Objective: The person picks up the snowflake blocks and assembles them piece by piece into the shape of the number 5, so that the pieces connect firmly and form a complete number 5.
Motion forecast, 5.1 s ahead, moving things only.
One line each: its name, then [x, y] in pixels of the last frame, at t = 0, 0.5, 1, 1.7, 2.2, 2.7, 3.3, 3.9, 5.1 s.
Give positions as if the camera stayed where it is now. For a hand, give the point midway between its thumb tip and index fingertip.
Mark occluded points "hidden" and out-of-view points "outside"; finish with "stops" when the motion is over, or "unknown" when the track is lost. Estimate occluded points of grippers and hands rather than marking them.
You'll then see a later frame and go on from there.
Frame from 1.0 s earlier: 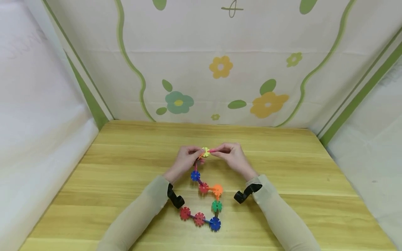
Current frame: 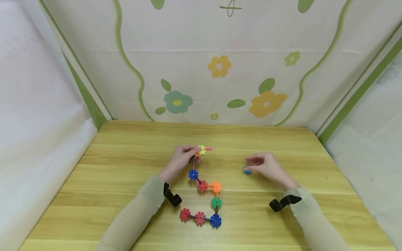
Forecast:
multicolored snowflake block assembly: [202, 185] [203, 187] [203, 187] [204, 187] [203, 185] [205, 184] [204, 182] [202, 166] [199, 166]
light blue snowflake block: [247, 171] [247, 169] [232, 152] [217, 149] [216, 149] [217, 147] [217, 147] [212, 133] [205, 135]
left hand: [200, 151] [201, 152] [202, 152] [203, 151] [203, 151] [204, 149] [204, 147] [199, 134] [192, 136]
right hand: [246, 165] [248, 171] [234, 151] [219, 148] [218, 148] [218, 146] [220, 146] [222, 169] [216, 192]

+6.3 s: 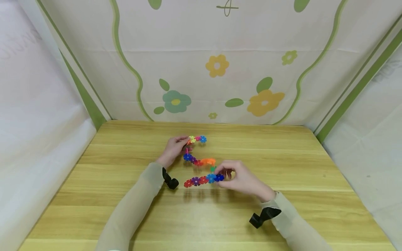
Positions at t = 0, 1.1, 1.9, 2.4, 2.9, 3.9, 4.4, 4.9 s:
multicolored snowflake block assembly: [199, 162] [208, 147] [210, 142] [219, 146] [218, 147] [213, 147] stops
light blue snowflake block: [203, 139] hidden [213, 157] [242, 165] [242, 164] [237, 165] [233, 169] [228, 176]
left hand: [189, 138] [194, 142] [197, 147] [200, 139] [206, 127] [201, 122] [200, 120] [203, 115]
right hand: [215, 182] [226, 146] [226, 126] [226, 128] [224, 129] [225, 147] [222, 151] [216, 149]

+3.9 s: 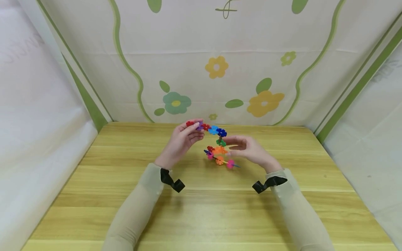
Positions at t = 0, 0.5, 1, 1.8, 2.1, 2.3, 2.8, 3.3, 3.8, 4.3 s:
light blue snowflake block: [237, 166] [233, 169] [227, 176] [216, 173] [215, 178] [213, 180] [207, 176] [205, 176] [204, 178] [204, 179]
left hand: [201, 123] [200, 121] [202, 116] [210, 123] [208, 123] [208, 123] [207, 116] [209, 118] [204, 127] [199, 132]
right hand: [225, 148] [222, 152] [216, 150] [213, 144] [223, 141] [224, 147] [227, 149] [229, 155] [228, 158] [226, 159]

